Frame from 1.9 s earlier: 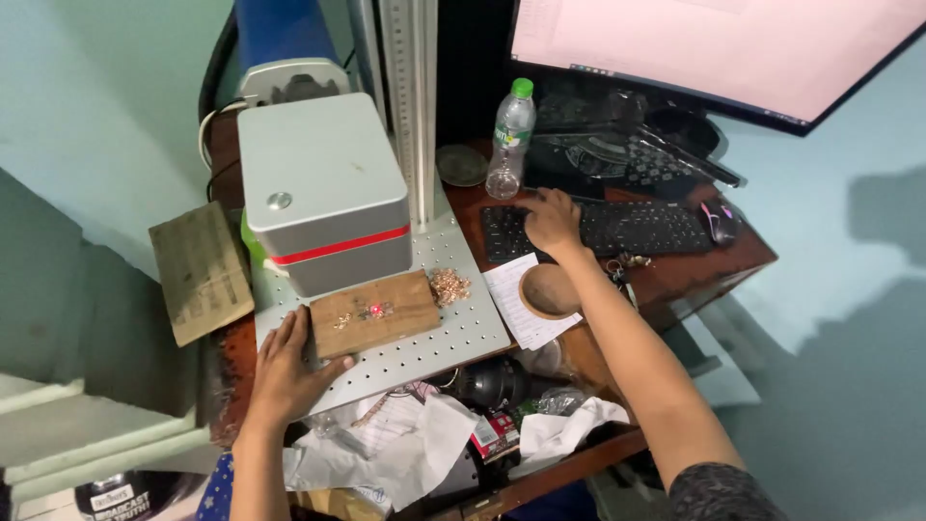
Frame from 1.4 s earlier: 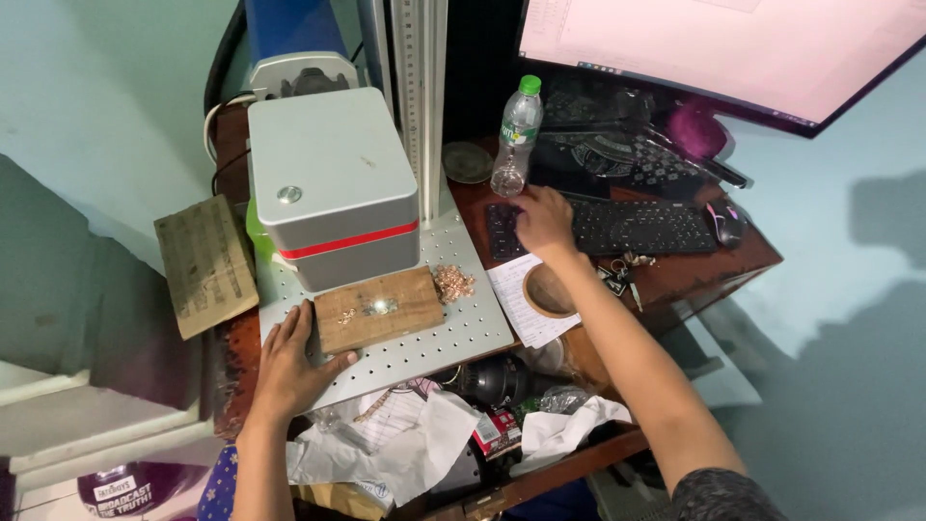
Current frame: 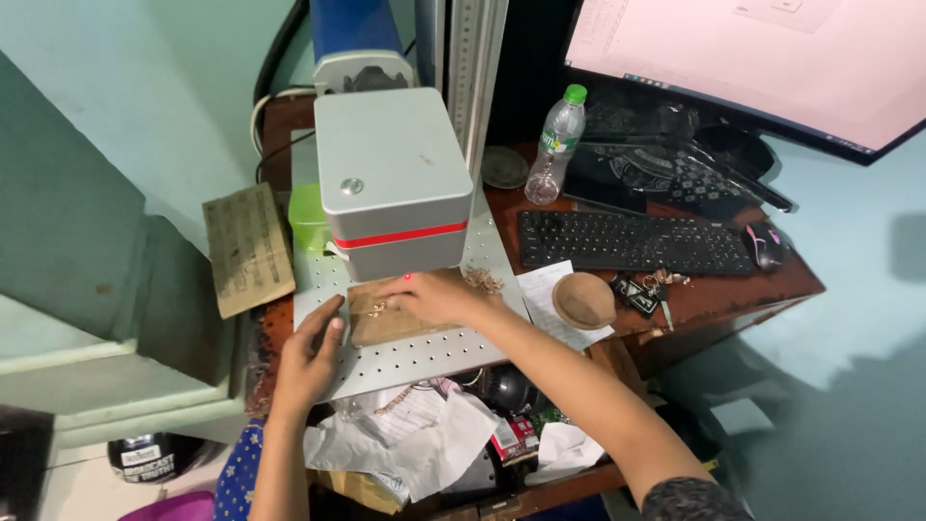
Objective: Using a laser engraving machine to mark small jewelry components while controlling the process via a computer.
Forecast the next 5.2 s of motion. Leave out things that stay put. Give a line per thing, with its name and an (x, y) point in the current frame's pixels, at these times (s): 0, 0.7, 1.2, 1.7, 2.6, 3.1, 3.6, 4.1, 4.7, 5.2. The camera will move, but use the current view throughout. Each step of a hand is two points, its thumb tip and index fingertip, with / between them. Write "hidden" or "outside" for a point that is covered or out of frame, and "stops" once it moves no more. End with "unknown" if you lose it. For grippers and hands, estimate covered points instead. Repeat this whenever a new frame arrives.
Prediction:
tiny rose-gold jewelry piece: (380, 307) (420, 289) (411, 303) stops
left hand: (338, 321)/(342, 299) (432, 299)/(426, 291) (418, 311)/(416, 293) (419, 312)/(408, 294) (409, 307)/(415, 311) (391, 296)/(393, 300) (337, 286)/(344, 282) (335, 286)/(343, 285) stops
right hand: (387, 310)/(373, 304) (422, 288)/(424, 287) (415, 302)/(416, 303) (412, 298)/(408, 298) (417, 309)/(410, 300) (421, 310)/(417, 306) (416, 303)/(415, 300) (410, 302)/(408, 300) stops

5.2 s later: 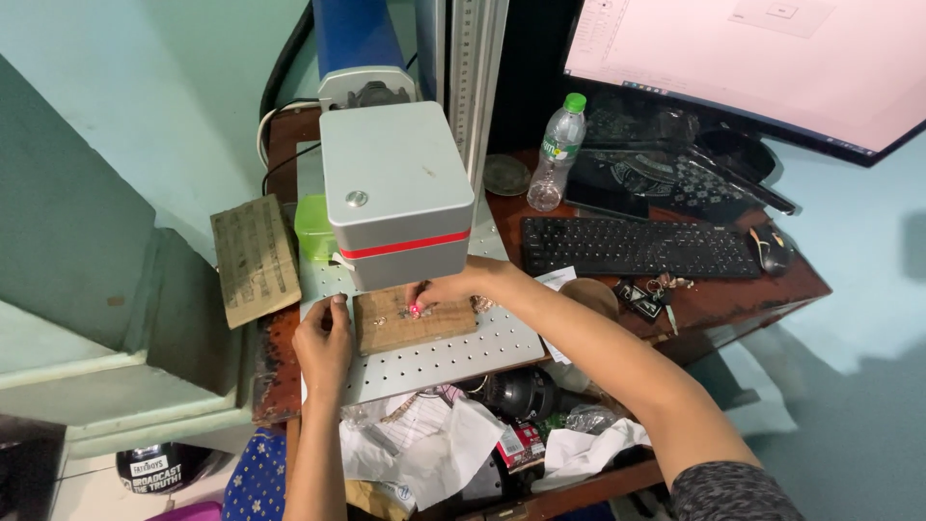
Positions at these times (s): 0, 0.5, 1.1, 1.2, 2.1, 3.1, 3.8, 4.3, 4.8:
left hand: (333, 298)/(341, 299) (334, 300)/(342, 300) (336, 298)/(343, 298) (335, 298)/(344, 299) (402, 352)/(353, 300) (400, 356)/(352, 303) stops
right hand: (414, 308)/(408, 308) (407, 309)/(413, 304) (406, 309)/(412, 303) (402, 310)/(409, 307) (461, 338)/(460, 285) (461, 342)/(461, 291) (462, 341)/(466, 295) (462, 340)/(466, 293) (471, 346)/(467, 286)

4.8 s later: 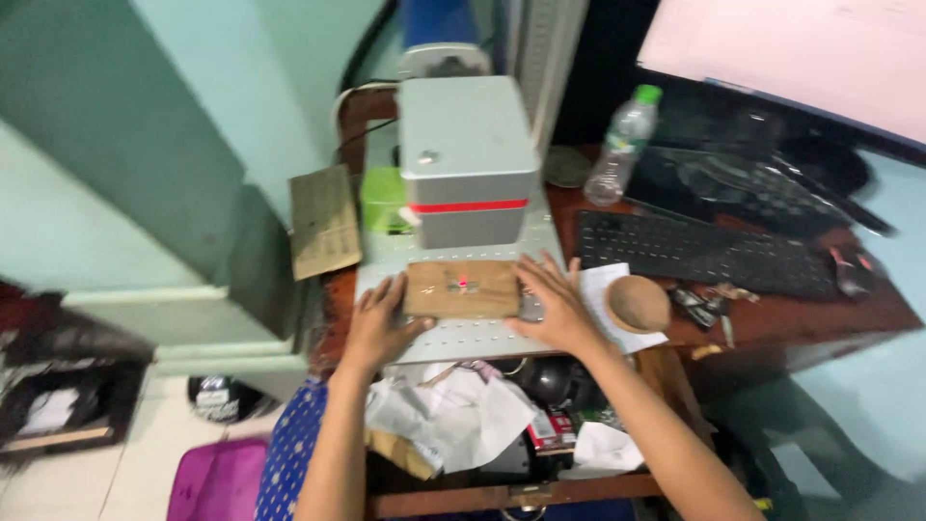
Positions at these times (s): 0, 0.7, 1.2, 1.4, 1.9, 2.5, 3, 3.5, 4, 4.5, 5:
right hand: (509, 328)/(513, 269) (497, 340)/(516, 256) (497, 342)/(513, 258) (499, 334)/(516, 254) stops

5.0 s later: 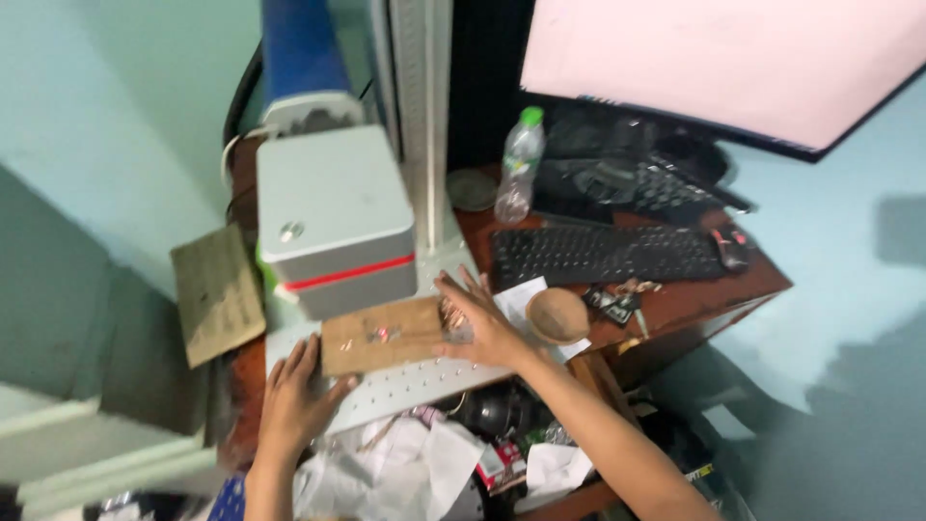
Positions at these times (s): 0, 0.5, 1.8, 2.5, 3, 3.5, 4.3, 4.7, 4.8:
tiny rose-gold jewelry piece: (346, 346) (346, 346) (346, 346) (346, 346) (343, 342) (372, 356) (377, 351) (386, 340) (387, 339)
left hand: (354, 381)/(312, 337) (355, 380)/(308, 334) (359, 383)/(310, 333) (360, 384)/(312, 331) (350, 377)/(308, 333) (381, 363)/(377, 356) (377, 365)/(376, 361) (298, 352)/(301, 346) (288, 350)/(294, 342)
right hand: (437, 349)/(437, 281) (544, 238)/(527, 232) (386, 339)/(378, 332) (395, 322)/(392, 318) (343, 351)/(343, 348) (375, 352)/(372, 349) (397, 352)/(394, 351) (385, 336)/(382, 334) (390, 343)/(383, 340)

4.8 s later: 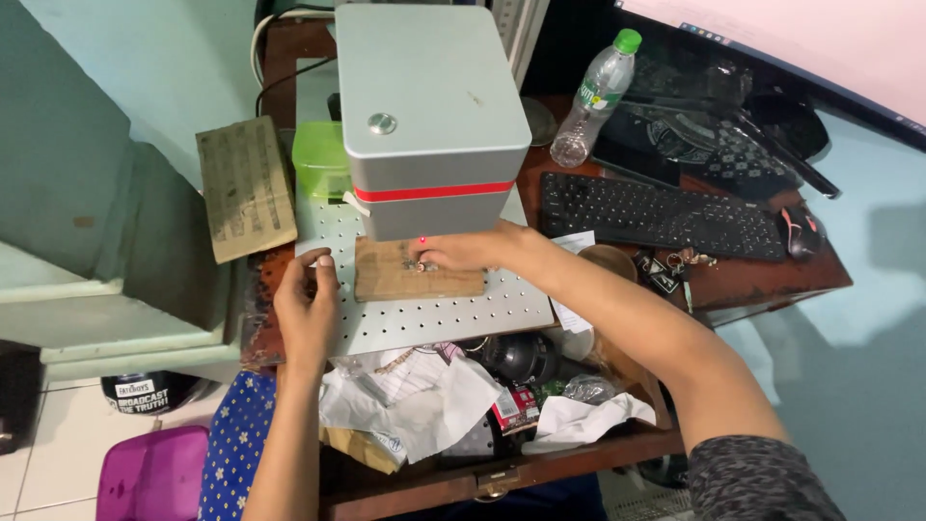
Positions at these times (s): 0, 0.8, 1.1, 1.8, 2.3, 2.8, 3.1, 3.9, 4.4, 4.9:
left hand: (320, 259)/(326, 252) (328, 261)/(333, 255) (331, 262)/(335, 255) (331, 262)/(336, 255) (332, 261)/(335, 255) (331, 260)/(336, 254) (332, 260)/(335, 255) (368, 278)/(335, 244) (398, 305)/(352, 251) (395, 301)/(353, 252)
right hand: (424, 269)/(415, 265) (419, 254)/(415, 260) (415, 259)/(412, 264) (416, 260)/(412, 263) (414, 267)/(410, 265) (416, 258)/(410, 264) (415, 258)/(409, 269) (455, 238)/(458, 211) (465, 304)/(473, 247) (464, 303)/(473, 249)

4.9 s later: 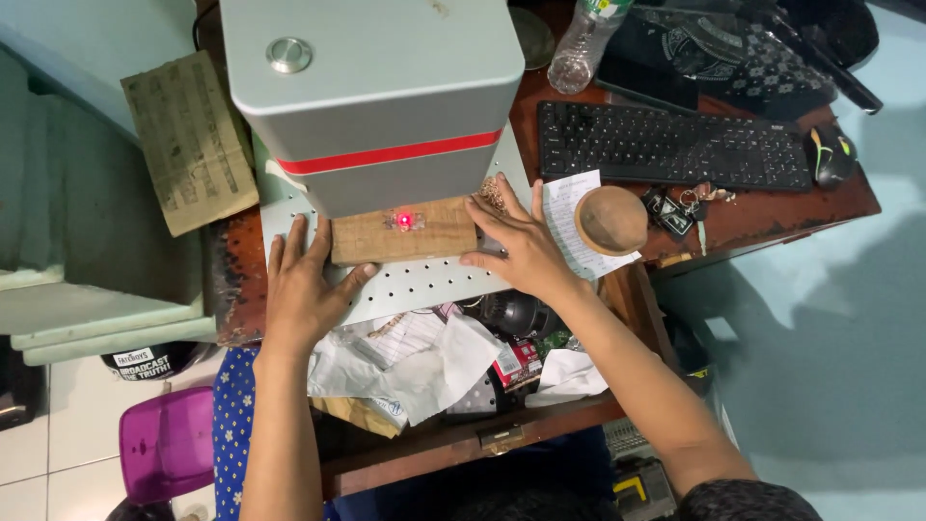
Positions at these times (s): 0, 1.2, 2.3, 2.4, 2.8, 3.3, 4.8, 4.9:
tiny rose-gold jewelry piece: (405, 220) (405, 220) (405, 220) (405, 220) (405, 220) (407, 222) (513, 308) (515, 314)
left hand: (380, 267)/(327, 214) (377, 268)/(323, 214) (379, 269)/(318, 210) (383, 268)/(322, 210) (380, 272)/(319, 210) (384, 271)/(322, 212) (517, 316)/(524, 281) (520, 320)/(525, 283)
right hand: (457, 262)/(463, 201) (457, 263)/(465, 200) (610, 115)/(594, 92) (602, 126)/(586, 114) (547, 144)/(534, 118) (416, 216)/(408, 192) (529, 302)/(524, 269) (532, 306)/(526, 276)

